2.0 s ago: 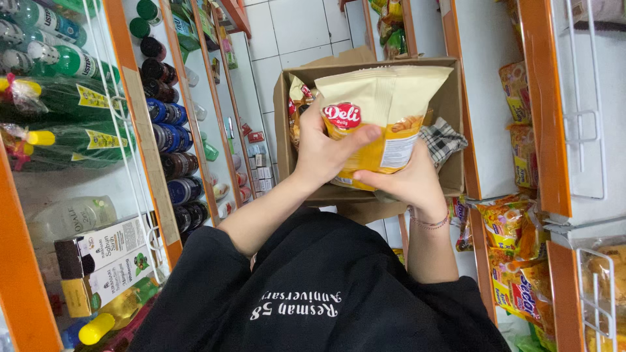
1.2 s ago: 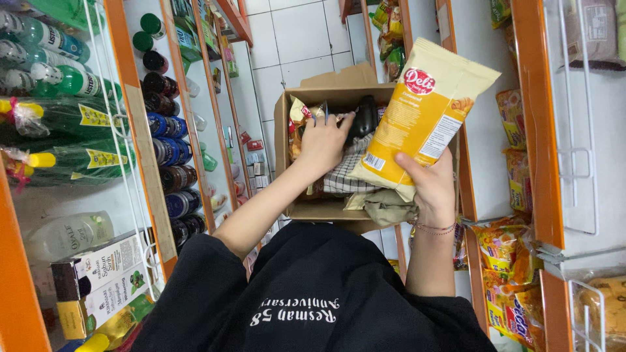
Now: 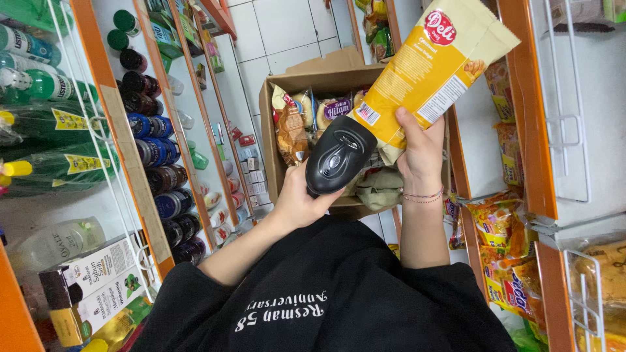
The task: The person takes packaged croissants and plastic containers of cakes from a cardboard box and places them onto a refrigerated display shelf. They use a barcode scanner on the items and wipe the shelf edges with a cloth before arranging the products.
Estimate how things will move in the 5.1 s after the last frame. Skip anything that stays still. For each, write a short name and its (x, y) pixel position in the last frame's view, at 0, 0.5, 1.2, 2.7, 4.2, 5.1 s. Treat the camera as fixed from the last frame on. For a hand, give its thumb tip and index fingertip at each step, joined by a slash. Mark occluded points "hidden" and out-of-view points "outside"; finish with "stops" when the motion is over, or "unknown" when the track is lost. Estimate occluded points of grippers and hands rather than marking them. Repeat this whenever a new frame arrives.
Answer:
yellow Deli croissant packet: (430, 76) (468, 96) (496, 143) outside outside outside
black barcode scanner: (338, 156) (334, 114) (381, 122) stops
left hand: (343, 187)/(340, 166) (329, 152)/(319, 111) (428, 215)/(446, 163) outside outside outside
right hand: (398, 110)/(405, 83) (432, 123)/(445, 104) (470, 184)/(476, 151) outside outside outside

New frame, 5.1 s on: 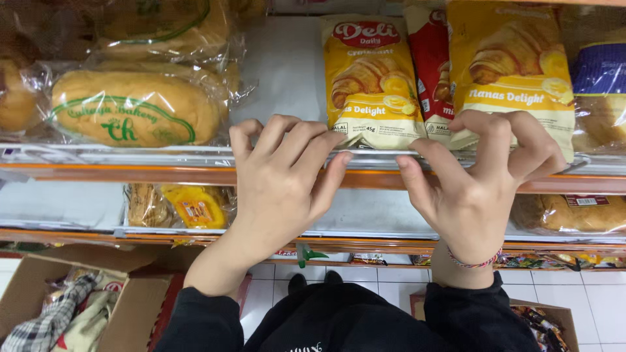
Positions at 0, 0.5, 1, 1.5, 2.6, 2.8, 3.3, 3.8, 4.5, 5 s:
yellow Deli croissant packet: (372, 83) (343, 90) hidden hidden hidden hidden hidden hidden hidden hidden
red Deli croissant packet: (106, 298) hidden hidden hidden outside outside outside outside (45, 266) (52, 255)
checkered cloth: (49, 318) (49, 318) (49, 318) (49, 318) outside outside outside stops
olive green cloth: (86, 323) (86, 323) (86, 323) (86, 323) (86, 323) (86, 323) (86, 323) (86, 323) (86, 323) (17, 308)
left hand: (344, 156)/(336, 138) (298, 210)/(283, 188) (160, 289)/(138, 285) (28, 326)/outside outside outside outside outside (109, 286)/(92, 283) (47, 297)/(47, 285)
right hand: (402, 158)/(422, 158) (351, 230)/(362, 202) (164, 284)/(152, 266) (61, 301)/(40, 298) (50, 276)/(32, 263) (62, 266)/(42, 252) (43, 344)/(32, 299) (58, 246)/(50, 255) (113, 208)/(116, 196) (138, 203)/(131, 193)

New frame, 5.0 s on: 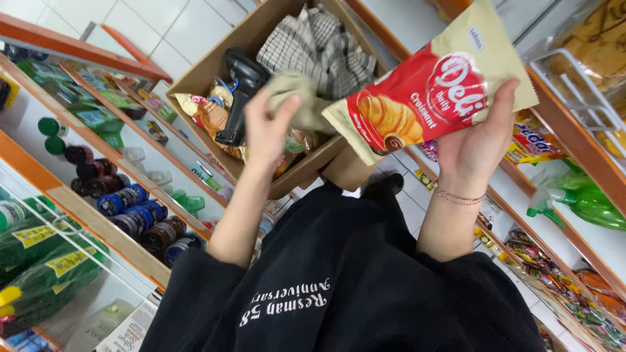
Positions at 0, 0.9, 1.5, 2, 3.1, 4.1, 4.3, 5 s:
red Deli croissant packet: (430, 90) (361, 103) (355, 94) (351, 82) (368, 92) (335, 97) (347, 104) (360, 104)
olive green cloth: (293, 100) (373, 102) (350, 123) (340, 126) (280, 142) (340, 116) (337, 156) (297, 98)
left hand: (295, 99)/(295, 83) (368, 132)/(395, 94) (354, 141)/(362, 104) (337, 132)/(363, 125) (313, 160)/(301, 130) (344, 146)/(361, 121) (338, 178)/(353, 160) (314, 127)/(295, 83)
right hand: (518, 85)/(495, 55) (389, 114)/(376, 73) (389, 93)/(349, 69) (417, 55)/(366, 25) (428, 73)/(387, 51) (385, 70)/(342, 46) (400, 63)/(357, 39) (412, 76)/(362, 46)

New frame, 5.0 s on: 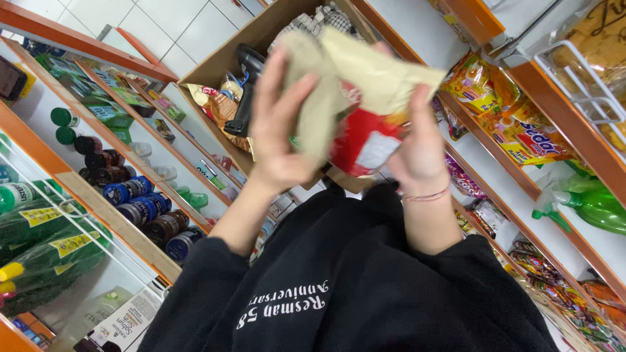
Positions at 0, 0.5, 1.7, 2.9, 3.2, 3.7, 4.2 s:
red Deli croissant packet: (372, 110) (373, 98) (435, 95) (362, 77) (390, 56) (328, 78) (343, 76)
checkered cloth: (318, 24) (318, 24) (323, 54) (314, 105) (282, 148) (262, 204) (245, 160)
olive green cloth: (313, 98) (352, 123) (246, 146) stops
left hand: (325, 129)/(311, 83) (353, 152)/(371, 137) (329, 95)/(305, 53) (361, 143)/(380, 129) (324, 165)/(321, 147) (312, 176)/(286, 139) (326, 187)/(347, 182)
right hand: (426, 85)/(378, 52) (425, 78)/(396, 39) (514, 80)/(483, 52) (392, 68)/(349, 44) (489, 21)/outside (377, 49)/(349, 23) (393, 88)/(330, 58)

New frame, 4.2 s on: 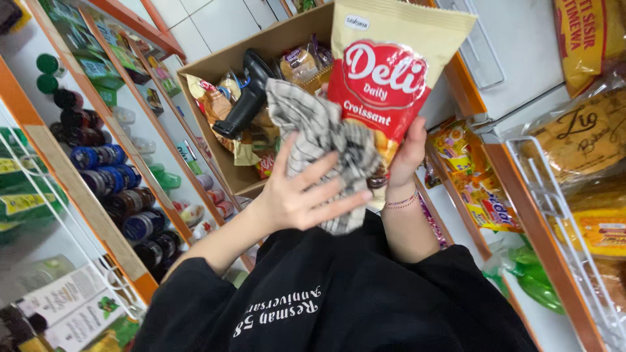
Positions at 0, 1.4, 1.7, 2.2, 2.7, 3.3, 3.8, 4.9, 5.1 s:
red Deli croissant packet: (381, 96) (401, 124) (383, 122) (345, 117) (303, 116) (350, 93) (369, 83) (364, 86) (359, 86)
black barcode scanner: (250, 90) (250, 90) (250, 90) (250, 90) (250, 90) (243, 98) (292, 168) (301, 137) (301, 137)
checkered cloth: (323, 147) (332, 108) (327, 91) stops
left hand: (345, 196)/(367, 193) (344, 103)/(333, 81) (344, 132)/(335, 83) (337, 142)/(323, 103) (259, 89)/(278, 87) (264, 131)/(240, 99) (302, 212)/(302, 190) (292, 130)/(282, 128) (302, 153)/(299, 158)
right hand: (427, 116)/(371, 77) (421, 131)/(381, 104) (394, 133)/(381, 105) (331, 141)/(364, 101) (299, 163)/(308, 115) (337, 113)/(345, 91) (357, 97)/(363, 81) (351, 108)/(363, 85) (350, 110)/(359, 85)

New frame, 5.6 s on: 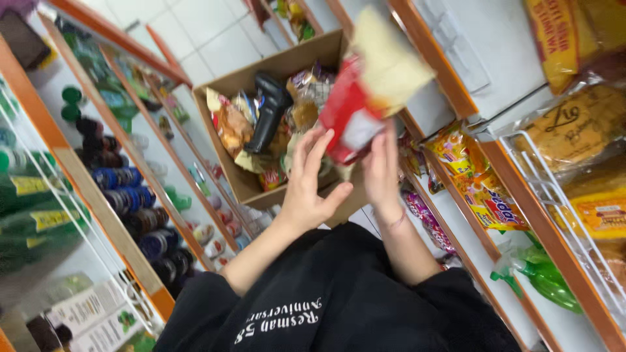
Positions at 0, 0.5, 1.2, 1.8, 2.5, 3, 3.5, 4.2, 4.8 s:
red Deli croissant packet: (367, 96) (427, 170) (565, 300) outside outside outside outside hidden hidden
left hand: (348, 181)/(325, 131) (388, 199)/(388, 149) (542, 242)/(538, 242) outside outside outside outside (559, 283)/(577, 279) (283, 162)/(270, 170)
right hand: (381, 133)/(380, 105) (391, 198)/(410, 173) (481, 309)/(519, 281) outside outside outside outside outside (355, 167)/(352, 160)

